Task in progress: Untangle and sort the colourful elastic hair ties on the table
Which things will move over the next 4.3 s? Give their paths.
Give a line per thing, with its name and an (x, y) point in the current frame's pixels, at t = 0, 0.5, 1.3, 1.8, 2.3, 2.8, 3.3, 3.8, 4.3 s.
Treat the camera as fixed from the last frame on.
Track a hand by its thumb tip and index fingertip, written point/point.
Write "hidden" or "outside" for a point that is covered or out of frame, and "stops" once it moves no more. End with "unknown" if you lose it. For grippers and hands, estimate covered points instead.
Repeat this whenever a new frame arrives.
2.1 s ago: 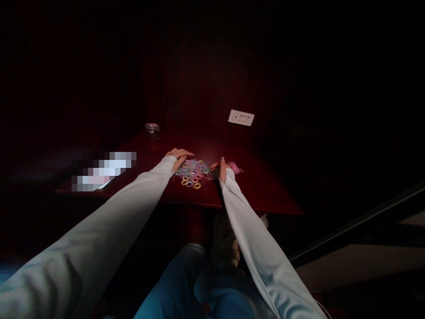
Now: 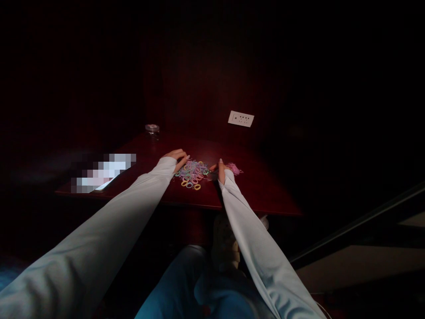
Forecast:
left hand: (188, 156)/(185, 162) (190, 161)/(187, 162) (186, 151)/(189, 160) (186, 153)/(189, 162) (186, 152)/(189, 163) (189, 157)/(190, 161) (192, 160)/(196, 162) (193, 162)/(195, 164) (193, 160)/(192, 165)
right hand: (221, 155)/(208, 169) (220, 155)/(207, 170) (192, 170)/(193, 170) (192, 169)/(194, 169) (192, 168)/(195, 170) (194, 169)/(195, 171) (199, 165)/(199, 167) (197, 165)/(197, 168) (202, 163)/(200, 168)

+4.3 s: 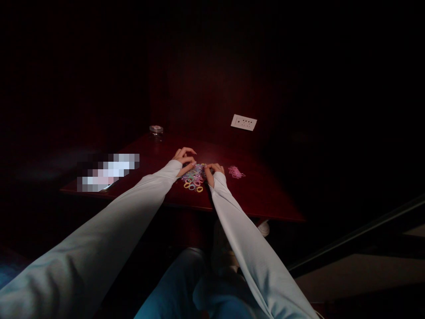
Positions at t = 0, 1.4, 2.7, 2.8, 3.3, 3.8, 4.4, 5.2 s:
small pink hair tie: (203, 166) (249, 167) hidden hidden hidden hidden hidden hidden
left hand: (195, 162)/(194, 167) (190, 159)/(191, 159) (179, 148)/(187, 155) (179, 147)/(187, 154) (182, 148)/(188, 157) (197, 176)/(201, 168) (195, 166)/(196, 164) (194, 161)/(196, 160)
right hand: (204, 165)/(202, 170) (256, 167)/(246, 168) (200, 170)/(197, 167) (188, 179)/(184, 173) (187, 177)/(184, 178) (224, 165)/(215, 165) (221, 167)/(211, 167) (201, 169)/(196, 169)

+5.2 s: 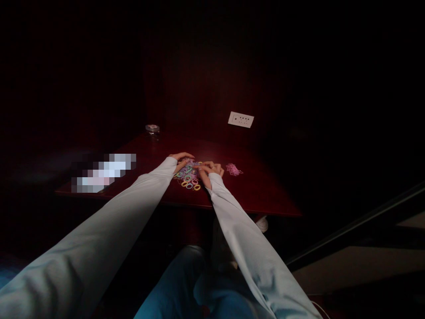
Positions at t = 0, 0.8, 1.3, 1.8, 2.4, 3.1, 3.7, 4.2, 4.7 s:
left hand: (191, 160)/(193, 159) (187, 158)/(192, 158) (194, 173)/(197, 170) (189, 166)/(192, 165) (196, 182)/(199, 170) (191, 165)/(195, 165) (185, 157)/(188, 158) (189, 157)/(192, 159) (192, 160)/(195, 165)
right hand: (198, 167)/(193, 168) (207, 167)/(201, 170) (210, 166)/(202, 168) (210, 165)/(203, 171) (213, 163)/(209, 163) (211, 162)/(204, 164) (204, 164)/(204, 162) (201, 164)/(195, 160) unknown

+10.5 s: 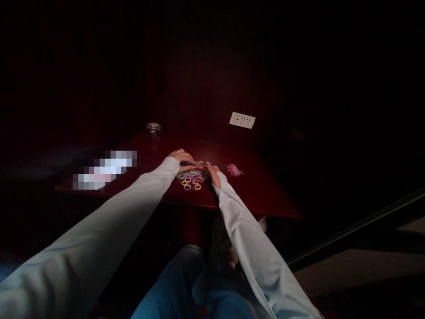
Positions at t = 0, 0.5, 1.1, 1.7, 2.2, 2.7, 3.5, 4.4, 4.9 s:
small pink hair tie: hidden (199, 168) (199, 167) (199, 167) (200, 170) (238, 168) (235, 166) hidden hidden
left hand: (196, 166)/(195, 165) (197, 167)/(194, 167) (196, 165)/(193, 167) (197, 166)/(195, 167) (197, 168)/(196, 169) (194, 163)/(194, 165) (188, 156)/(194, 154) (189, 155)/(188, 163) (191, 155)/(189, 167)
right hand: (208, 161)/(197, 166) (207, 159)/(197, 167) (202, 169)/(199, 168) (199, 170)/(198, 168) (199, 169)/(199, 170) (241, 166)/(240, 168) (243, 161)/(234, 164) (201, 166)/(196, 167) (198, 169)/(193, 171)

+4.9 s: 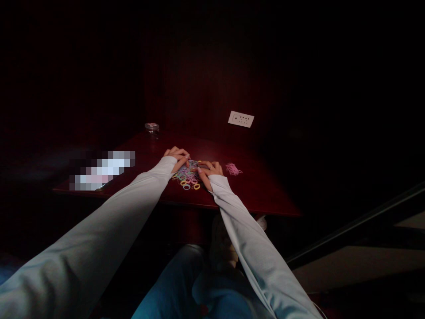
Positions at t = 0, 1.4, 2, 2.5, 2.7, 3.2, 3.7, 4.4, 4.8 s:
left hand: (190, 155)/(188, 167) (190, 169)/(189, 167) (190, 168)/(192, 166) (193, 169)/(197, 169) (193, 169)/(198, 169) (192, 169)/(197, 165) (192, 170)/(196, 170) stops
right hand: (197, 168)/(192, 170) (205, 163)/(202, 175) (207, 162)/(201, 167) (206, 163)/(201, 170) (207, 163)/(201, 170) (207, 162)/(201, 168) (205, 164)/(199, 168) (203, 164)/(197, 168) (207, 160)/(199, 168)

